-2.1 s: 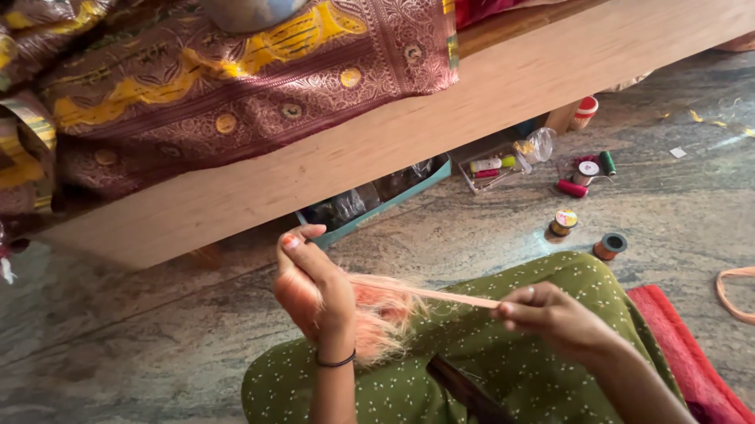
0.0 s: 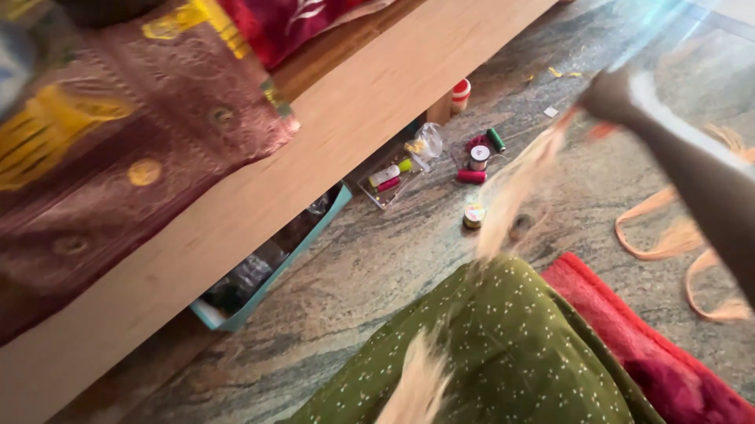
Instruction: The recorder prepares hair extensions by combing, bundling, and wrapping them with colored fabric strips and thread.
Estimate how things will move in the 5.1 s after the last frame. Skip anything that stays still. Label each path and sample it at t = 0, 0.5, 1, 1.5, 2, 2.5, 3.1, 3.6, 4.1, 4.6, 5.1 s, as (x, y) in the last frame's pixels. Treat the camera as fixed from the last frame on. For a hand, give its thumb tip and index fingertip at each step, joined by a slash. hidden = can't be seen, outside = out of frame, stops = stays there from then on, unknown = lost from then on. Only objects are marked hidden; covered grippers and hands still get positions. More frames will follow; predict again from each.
thick peach fibre bundle: hidden hidden hidden (374, 414) outside outside outside outside outside outside outside
thin peach fibre strand: (519, 183) (561, 170) (615, 154) (585, 304) stops

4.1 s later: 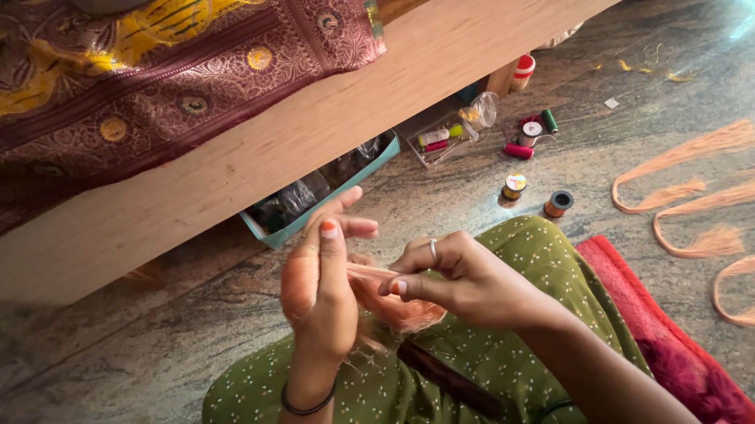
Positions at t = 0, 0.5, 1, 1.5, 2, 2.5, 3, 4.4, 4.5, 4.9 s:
thick peach fibre bundle: (360, 292) (358, 288) (367, 296) (361, 296) (358, 296) (371, 299) (369, 300) (353, 320) (342, 319) (348, 299)
left hand: (328, 222)/(357, 195) (328, 220)/(361, 199) (335, 221)/(371, 216) (314, 225)/(354, 221) (355, 231)/(381, 217) (359, 236)/(390, 225) (347, 231)/(373, 212) (384, 245)/(391, 220) (355, 242)/(368, 228) (272, 251)/(299, 222)
right hand: (394, 288)/(388, 289) (387, 300)/(373, 279) (395, 282)/(395, 276) (393, 288)/(392, 286) (391, 285)/(391, 283) (399, 292)/(398, 286) (395, 297)/(383, 285) (395, 291)/(375, 278) (397, 297)/(383, 302) (422, 281)/(410, 271)

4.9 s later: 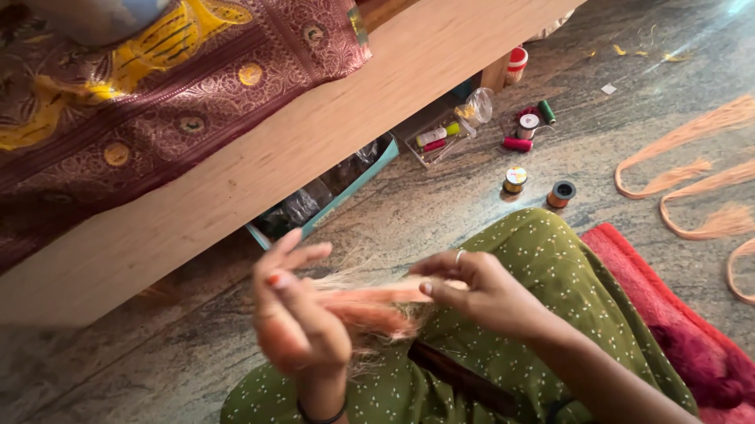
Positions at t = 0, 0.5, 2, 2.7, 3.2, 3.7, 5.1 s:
thick peach fibre bundle: (348, 312) (343, 326) (373, 324) (364, 324) (354, 325) (355, 334) (357, 334)
left hand: (268, 271)/(293, 239) (366, 256)/(360, 199) (325, 250)/(358, 241) (297, 263)/(336, 250) (288, 260)/(332, 249) (281, 273)/(319, 257) (289, 274)/(321, 242)
right hand: (422, 289)/(410, 279) (387, 302)/(357, 271) (382, 309)/(382, 291) (377, 304)/(374, 292) (398, 353)/(397, 365) (454, 354)/(452, 350) (412, 285)/(405, 264)

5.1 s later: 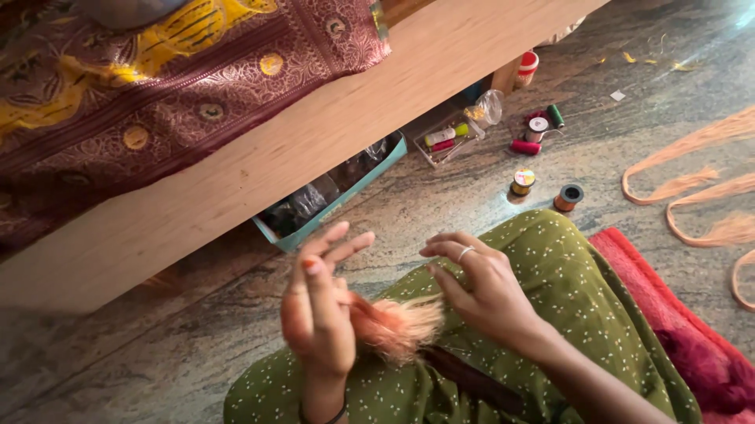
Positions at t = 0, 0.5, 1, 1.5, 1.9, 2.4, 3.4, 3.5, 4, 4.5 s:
thick peach fibre bundle: (372, 323) (339, 314) (342, 313) (354, 310) (354, 314) (347, 316) (377, 305) (379, 303) (377, 299) (380, 304)
left hand: (307, 260)/(338, 230) (366, 244)/(373, 204) (324, 244)/(336, 222) (294, 246)/(305, 223) (294, 248)/(315, 231) (309, 243)/(321, 222) (330, 222)/(355, 203) (326, 218)/(354, 200) (330, 219)/(360, 208) (339, 223)/(366, 214)
right hand: (426, 278)/(419, 256) (381, 299)/(365, 275) (384, 308)/(373, 312) (392, 321)/(389, 331) (393, 328)/(392, 350) (397, 313)/(383, 287) (400, 285)/(398, 275) (401, 281)/(398, 271) (403, 278)/(397, 269) (394, 285)/(384, 275)

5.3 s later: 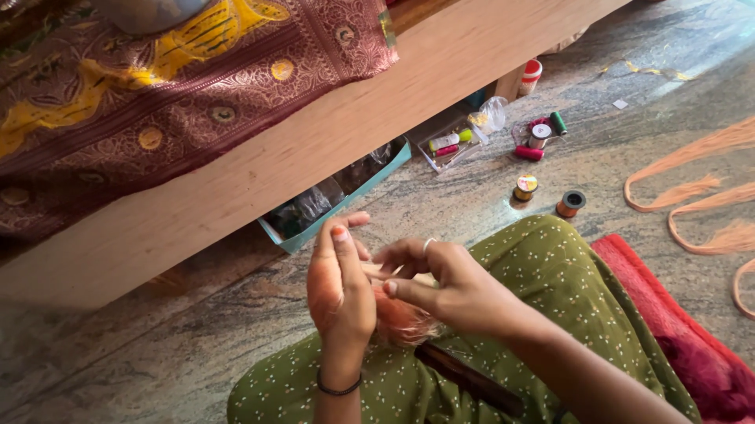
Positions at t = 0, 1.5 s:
thick peach fibre bundle: (380, 306) (358, 317)
left hand: (337, 230)/(366, 222) (340, 243)/(350, 218)
right hand: (390, 283)/(380, 265) (394, 308)/(380, 305)

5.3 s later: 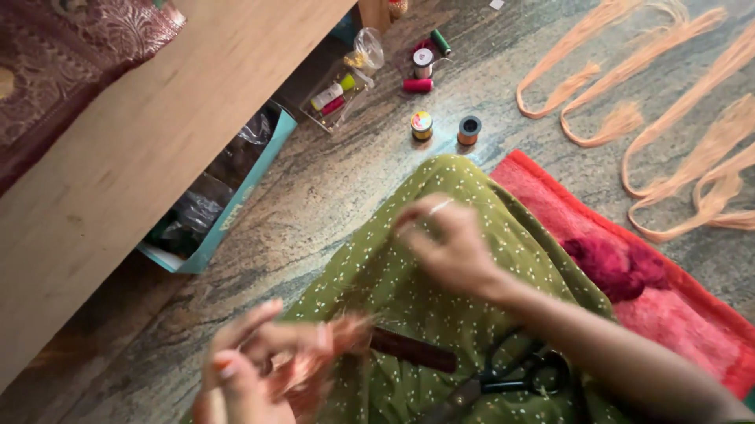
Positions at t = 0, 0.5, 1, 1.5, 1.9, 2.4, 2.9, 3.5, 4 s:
thick peach fibre bundle: (309, 359) (272, 376) (255, 374) (242, 364) (259, 360) (275, 361) (251, 368) stops
left hand: (235, 357)/(275, 312) (237, 323)/(275, 282) (218, 307)/(256, 266) (205, 298)/(243, 260) (210, 299)/(247, 260) (213, 307)/(255, 275) stops
right hand: (407, 235)/(403, 228) (290, 371)/(278, 344) (287, 346)/(276, 333) (279, 344)/(268, 321) (291, 344)/(291, 321) (297, 326)/(290, 320) (302, 356)/(299, 338) (298, 349)/(288, 330) (286, 358)/(278, 332)

